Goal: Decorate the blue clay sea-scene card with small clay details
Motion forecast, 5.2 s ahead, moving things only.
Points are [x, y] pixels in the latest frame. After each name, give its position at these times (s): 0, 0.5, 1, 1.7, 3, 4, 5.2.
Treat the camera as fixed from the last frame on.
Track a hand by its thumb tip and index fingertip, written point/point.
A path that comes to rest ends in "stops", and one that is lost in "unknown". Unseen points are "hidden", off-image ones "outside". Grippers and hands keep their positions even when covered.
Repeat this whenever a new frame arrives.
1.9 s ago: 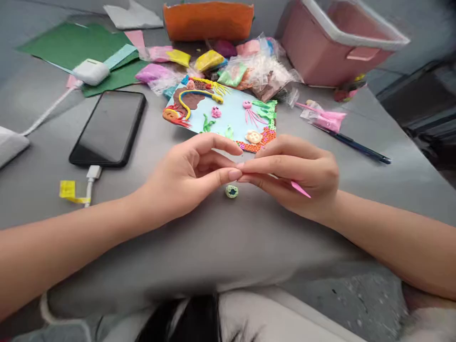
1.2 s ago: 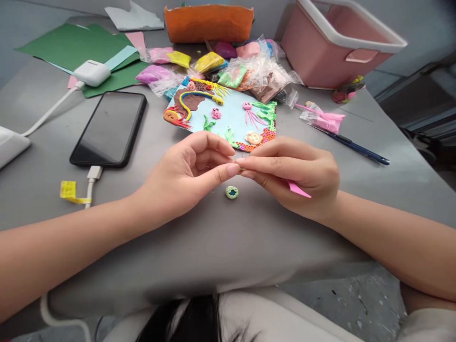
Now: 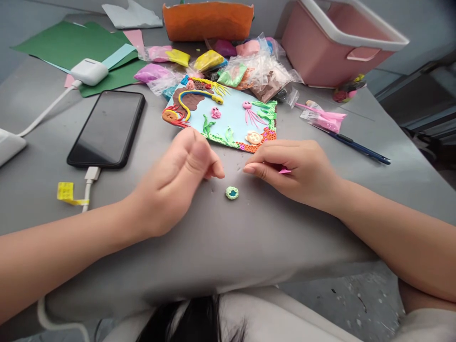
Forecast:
pink sculpting tool: [284, 172] [274, 175] [300, 155] [281, 166] [286, 176] [287, 178] [317, 209]
small light green clay lump: hidden [214, 163] [213, 163] [212, 161] [210, 159] [210, 160] [246, 191]
tiny light green clay ball: hidden hidden [242, 180] [242, 181] [233, 186] hidden hidden
left hand: [219, 140]/[206, 168] [228, 196]/[217, 179] [230, 198]/[216, 178] [231, 198]/[217, 174] [228, 196]/[215, 175] [230, 198]/[216, 177] [245, 195]/[233, 181]
right hand: [243, 169]/[248, 175] [245, 177]/[244, 180] [331, 127]/[266, 171] [282, 148]/[267, 183] [273, 186]/[259, 194] [281, 187]/[259, 195] [251, 193]/[248, 201]

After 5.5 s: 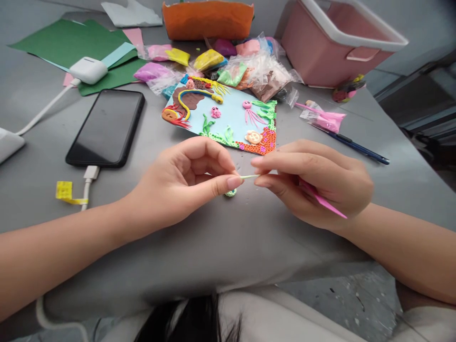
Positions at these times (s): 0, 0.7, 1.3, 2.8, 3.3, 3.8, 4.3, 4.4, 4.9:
pink sculpting tool: [313, 193] [312, 203] [309, 183] [295, 161] [298, 166] [283, 157] [281, 159] [280, 160] [299, 171]
small light green clay lump: [246, 177] [243, 189] hidden hidden hidden hidden hidden hidden hidden
tiny light green clay ball: hidden hidden hidden hidden [228, 168] [241, 170] [241, 171] [241, 171] [259, 201]
left hand: [244, 184]/[228, 174] [252, 205]/[235, 179] [242, 164]/[234, 172] [230, 183]/[211, 169] [220, 180]/[205, 166] [215, 186]/[214, 173] [224, 147]/[224, 159] [221, 143]/[216, 167] [223, 203]/[215, 182]
right hand: [252, 180]/[244, 177] [246, 192]/[249, 196] [254, 174]/[253, 176] [245, 166]/[254, 172] [262, 158]/[251, 174] [285, 138]/[266, 171] [279, 139]/[268, 175] [280, 138]/[267, 175] [320, 149]/[271, 187]

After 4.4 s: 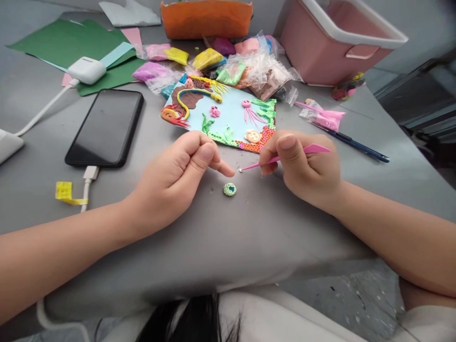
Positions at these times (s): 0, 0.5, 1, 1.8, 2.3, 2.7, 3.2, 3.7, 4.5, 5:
pink sculpting tool: [279, 158] [299, 169] [298, 172] [295, 173] [287, 176] [286, 178] [288, 180] [297, 187] [310, 197] [301, 181]
tiny light green clay ball: [240, 170] [259, 199] [257, 194] [253, 192] [234, 189] hidden hidden hidden hidden hidden
left hand: [220, 142]/[215, 166] [223, 202]/[215, 181] [226, 196]/[216, 180] [226, 193]/[216, 176] [226, 193]/[216, 176] [229, 194]/[217, 176] [227, 193]/[218, 176] [218, 147]/[218, 173] [266, 174]/[235, 150] [256, 173]/[229, 156]
right hand: [279, 136]/[267, 174] [320, 146]/[271, 185] [303, 140]/[288, 186] [296, 148]/[282, 190] [280, 174]/[265, 193] [271, 174]/[263, 194] [296, 176]/[269, 195] unknown

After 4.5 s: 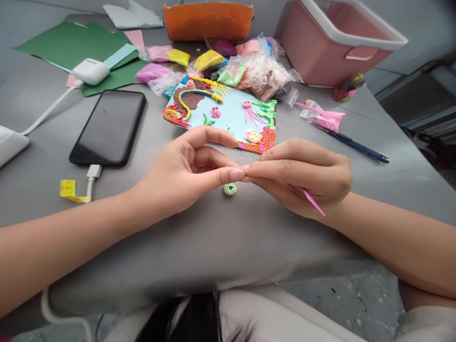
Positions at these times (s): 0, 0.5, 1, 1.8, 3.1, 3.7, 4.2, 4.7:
pink sculpting tool: [308, 196] [299, 180] [298, 180] [309, 186] [286, 199] [286, 190] [286, 190] [288, 187]
small light green clay lump: hidden [241, 164] [241, 166] [239, 166] hidden hidden hidden [211, 155]
left hand: [265, 173]/[235, 150] [255, 173]/[230, 156] [262, 180]/[241, 168] [255, 171]/[245, 163] [237, 146]/[234, 148] [216, 135]/[222, 149] [221, 143]/[212, 173] [215, 144]/[206, 180]
right hand: [245, 177]/[241, 182] [242, 171]/[239, 165] [242, 172]/[244, 171] [250, 170]/[243, 171] [244, 192]/[247, 192] [244, 186]/[247, 185] [243, 186]/[247, 186] [246, 179]/[243, 182]

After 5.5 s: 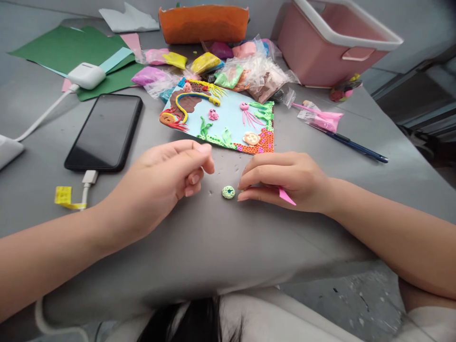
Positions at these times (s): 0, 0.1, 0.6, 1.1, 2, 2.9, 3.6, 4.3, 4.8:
pink sculpting tool: [284, 195] [284, 194] [274, 199] [274, 200] [273, 198] [286, 183] [285, 184] [296, 182] [314, 166]
left hand: [215, 149]/[211, 175] [234, 189]/[219, 183] [227, 196]/[230, 189] [222, 195]/[231, 189] [225, 195]/[233, 188] [224, 196]/[232, 190] [225, 196]/[233, 190] [225, 195]/[234, 189] [210, 169]/[234, 164]
right hand: [240, 196]/[241, 196] [244, 190]/[237, 194] [243, 191]/[233, 197] [239, 196]/[232, 201] [239, 194]/[235, 195] [278, 171]/[262, 199] [276, 176]/[262, 200] [314, 170]/[265, 199] [366, 150]/[284, 181]

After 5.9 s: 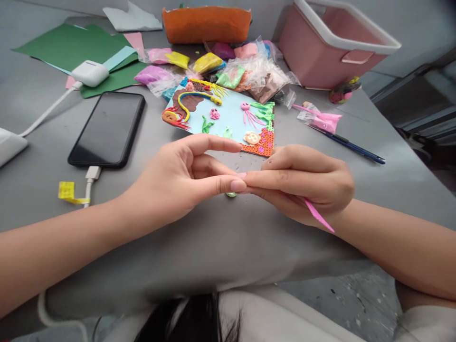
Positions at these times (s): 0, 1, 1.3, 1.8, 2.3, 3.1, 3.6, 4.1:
pink sculpting tool: [312, 209] [307, 173] [312, 176] [304, 187] [278, 196] [305, 181] [285, 185] [285, 185]
small light green clay lump: hidden hidden [204, 145] [222, 161] [213, 156] [216, 158] stops
left hand: [248, 178]/[241, 154] [225, 140]/[227, 158] [234, 165]/[207, 166] [232, 191]/[223, 176] [225, 199]/[213, 173] [230, 196]/[214, 173] stops
right hand: [241, 185]/[239, 191] [257, 160]/[254, 162] [249, 169]/[251, 170] [245, 190]/[246, 190] [239, 190]/[229, 197] [320, 172]/[270, 195] [278, 185]/[258, 199] [275, 183]/[257, 199]

